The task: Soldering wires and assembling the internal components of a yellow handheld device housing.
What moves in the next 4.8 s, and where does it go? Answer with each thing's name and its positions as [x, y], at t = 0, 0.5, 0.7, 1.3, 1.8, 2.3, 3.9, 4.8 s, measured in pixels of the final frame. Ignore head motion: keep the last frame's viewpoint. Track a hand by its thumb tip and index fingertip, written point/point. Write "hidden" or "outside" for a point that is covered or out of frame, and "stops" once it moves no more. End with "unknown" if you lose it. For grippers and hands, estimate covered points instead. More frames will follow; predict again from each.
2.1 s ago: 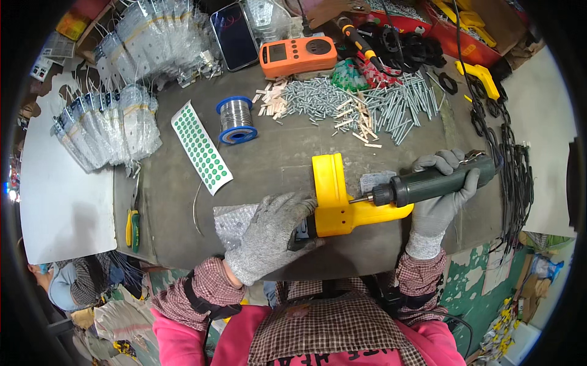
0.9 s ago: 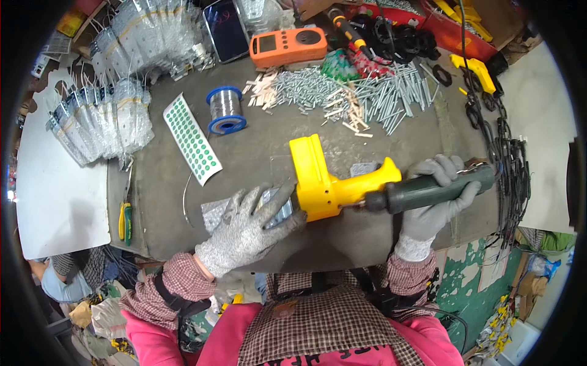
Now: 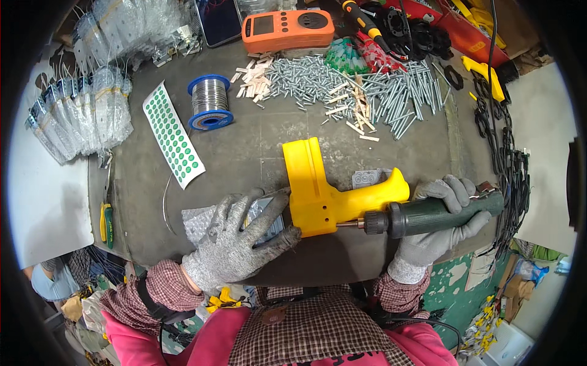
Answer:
yellow device housing with bubble-wrapped metal plate: [318, 201] [318, 197] [329, 205] [331, 201] [332, 203] [332, 202] [317, 232] [319, 231]
dark green electric screwdriver: [431, 214] [491, 136] [485, 139] hidden hidden [486, 157] stops
red and green wires: hidden hidden hidden hidden hidden [362, 50] [377, 205] [435, 207]
left hand: [266, 250]/[290, 231] [237, 215]/[267, 175] [271, 215]/[289, 184] [302, 237]/[314, 198] [302, 234]/[312, 194] [302, 231]/[313, 196] [319, 229]/[327, 204] [316, 221]/[322, 194]
right hand: [490, 215]/[473, 199] [491, 152]/[509, 133] [478, 148]/[480, 116] [383, 50]/[395, 48] [388, 50]/[390, 48] [362, 67]/[365, 62] [358, 211]/[354, 196] [389, 202]/[374, 216]

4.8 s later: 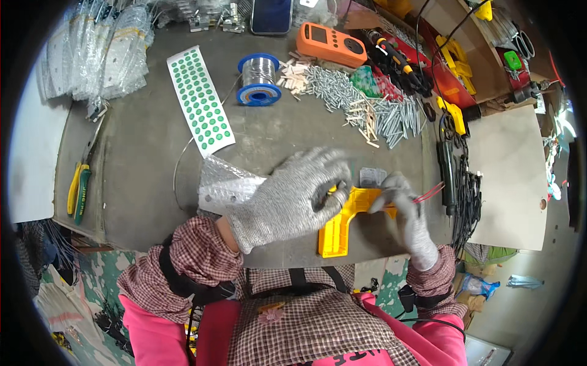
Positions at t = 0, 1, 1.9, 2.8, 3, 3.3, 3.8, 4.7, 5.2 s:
yellow device housing with bubble-wrapped metal plate: [338, 212] [333, 228] [342, 221] stops
red and green wires: [424, 195] [356, 213] [338, 178] [338, 179] [336, 179] [333, 179] [342, 181] [343, 192] [342, 191]
left hand: [340, 201]/[343, 182] [337, 196]/[337, 180] [326, 191]/[328, 151] [324, 179]/[311, 133] [324, 179]/[313, 132] [324, 180]/[314, 138] [325, 180]/[319, 134] [318, 189]/[317, 179] [321, 186]/[309, 185]
right hand: [391, 191]/[375, 205] [360, 228]/[347, 211] [340, 193]/[334, 185] [338, 190]/[341, 184] [341, 191]/[344, 184] [339, 190]/[339, 182] [335, 190]/[337, 183] [333, 201]/[337, 189] [332, 199]/[336, 189]

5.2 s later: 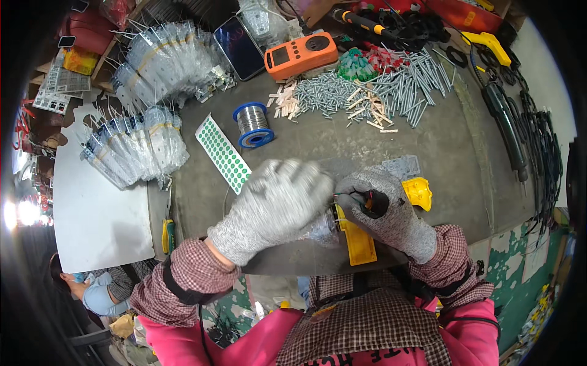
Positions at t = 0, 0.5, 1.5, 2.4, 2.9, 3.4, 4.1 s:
blue spool of solder wire: [253, 124] [253, 124] [253, 124] [207, 106] [212, 110] stops
small pale insulating sleeve: hidden hidden hidden hidden [314, 193] [318, 197] [327, 199]
left hand: [322, 197]/[321, 196] [335, 195]/[328, 202] [328, 189]/[319, 186] [277, 111]/[276, 101] [312, 200]/[313, 187] [318, 205]/[319, 188] [332, 216]/[333, 195]
right hand: [341, 206]/[343, 195] [343, 200]/[345, 191] [346, 208]/[346, 195] [346, 207]/[343, 194] [346, 210]/[342, 195] [343, 208]/[341, 194] [355, 213]/[350, 198]

